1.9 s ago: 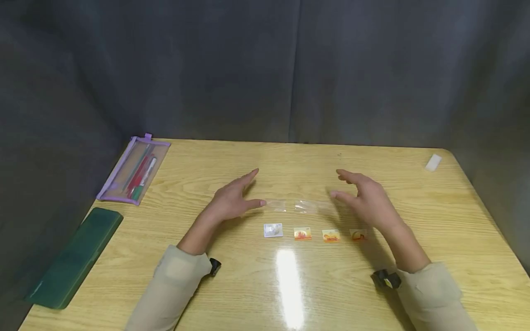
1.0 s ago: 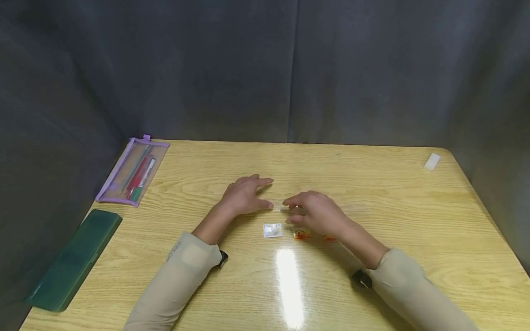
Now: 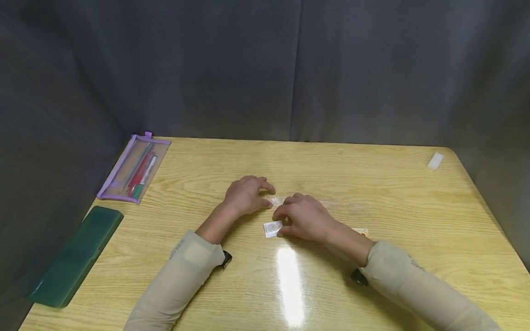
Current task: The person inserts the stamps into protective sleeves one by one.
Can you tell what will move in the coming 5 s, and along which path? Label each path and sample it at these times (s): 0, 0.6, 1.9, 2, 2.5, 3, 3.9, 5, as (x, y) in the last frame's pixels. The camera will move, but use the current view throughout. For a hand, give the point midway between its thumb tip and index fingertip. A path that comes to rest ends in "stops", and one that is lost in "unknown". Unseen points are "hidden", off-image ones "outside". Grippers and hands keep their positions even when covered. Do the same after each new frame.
white postage stamp: (273, 229) (280, 222) (313, 182) (312, 182) (309, 182) (308, 181) (310, 178) (306, 183)
clear plastic stamp sleeve: (276, 202) (276, 201) (281, 188) (284, 187) (287, 185) stops
left hand: (274, 197) (271, 198) (280, 187) (280, 186) (282, 184) (284, 181) stops
right hand: (277, 225) (284, 219) (315, 180) (314, 180) (312, 181) (311, 180) (314, 178) (309, 182)

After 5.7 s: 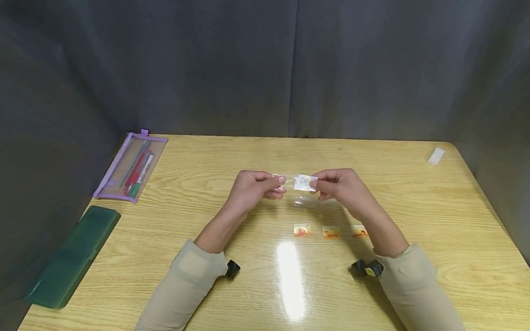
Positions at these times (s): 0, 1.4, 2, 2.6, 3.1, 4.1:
white postage stamp: (306, 183) (302, 184) (300, 186) (298, 186) (296, 187) (294, 184)

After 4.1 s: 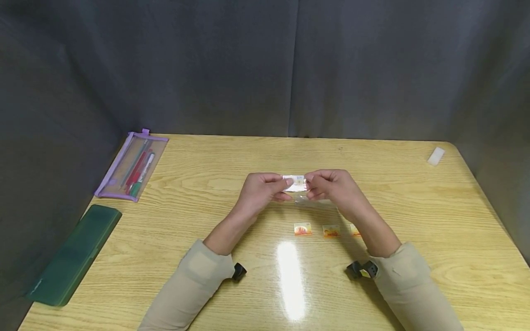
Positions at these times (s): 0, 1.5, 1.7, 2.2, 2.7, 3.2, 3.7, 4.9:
white postage stamp: (295, 183) (299, 185) (297, 185) (289, 185) (280, 187) (271, 191) stops
clear plastic stamp sleeve: (295, 183) (298, 185) (297, 185) (289, 185) (280, 187) (271, 191) stops
left hand: (292, 181) (288, 184) (287, 184) (280, 182) (272, 184) (263, 189) (257, 189) (280, 178)
right hand: (304, 180) (307, 183) (305, 183) (299, 183) (291, 182) (282, 184) (281, 185) (317, 194)

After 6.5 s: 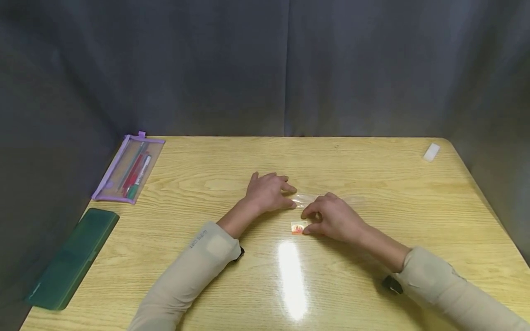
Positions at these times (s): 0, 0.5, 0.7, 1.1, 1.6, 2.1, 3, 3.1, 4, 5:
orange and yellow postage stamp: (299, 228) (299, 228) (299, 228) (303, 217) (307, 198) (308, 185) (314, 182) (314, 180) (309, 183) (308, 182)
clear plastic stamp sleeve: (302, 200) (302, 200) (302, 201) (297, 201) (284, 186) (280, 187) (281, 181) (281, 183) (282, 188) (286, 186)
left hand: (295, 196) (297, 197) (296, 198) (290, 195) (281, 186) (276, 186) (278, 186) stops
right hand: (301, 222) (303, 224) (304, 224) (306, 215) (309, 197) (309, 182) (315, 179) (315, 179) (311, 181) (311, 182)

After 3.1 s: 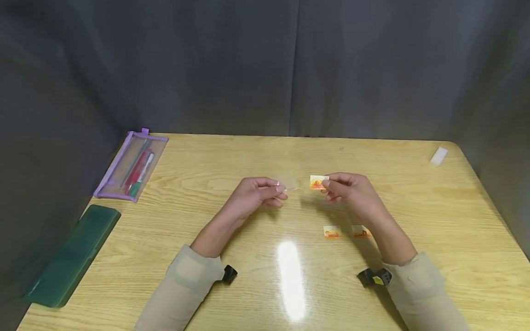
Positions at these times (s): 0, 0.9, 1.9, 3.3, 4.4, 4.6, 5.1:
orange and yellow postage stamp: (319, 182) (314, 184) (312, 184) (309, 187) (310, 187) (311, 185) (313, 184)
clear plastic stamp sleeve: (286, 184) (286, 189) (290, 187) (291, 189) (294, 186) (295, 185) (297, 183)
left hand: (283, 188) (288, 188) (285, 188) (286, 189) (290, 184) (291, 182) (294, 181)

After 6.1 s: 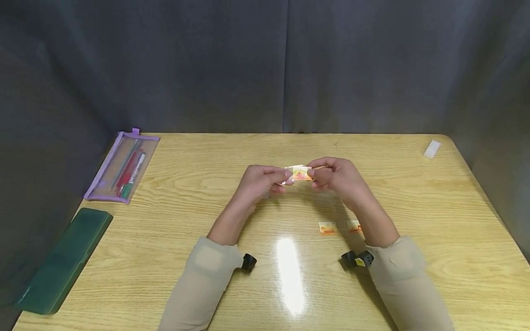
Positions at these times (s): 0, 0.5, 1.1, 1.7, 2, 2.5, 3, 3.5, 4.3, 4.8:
orange and yellow postage stamp: (301, 173) (300, 173) (298, 175) (296, 179) (296, 181) (295, 179) (295, 179) (295, 180) (296, 180) (292, 183)
right hand: (308, 170) (307, 170) (307, 172) (305, 177) (304, 178) (305, 177) (304, 176) (304, 178) (302, 178) (300, 181)

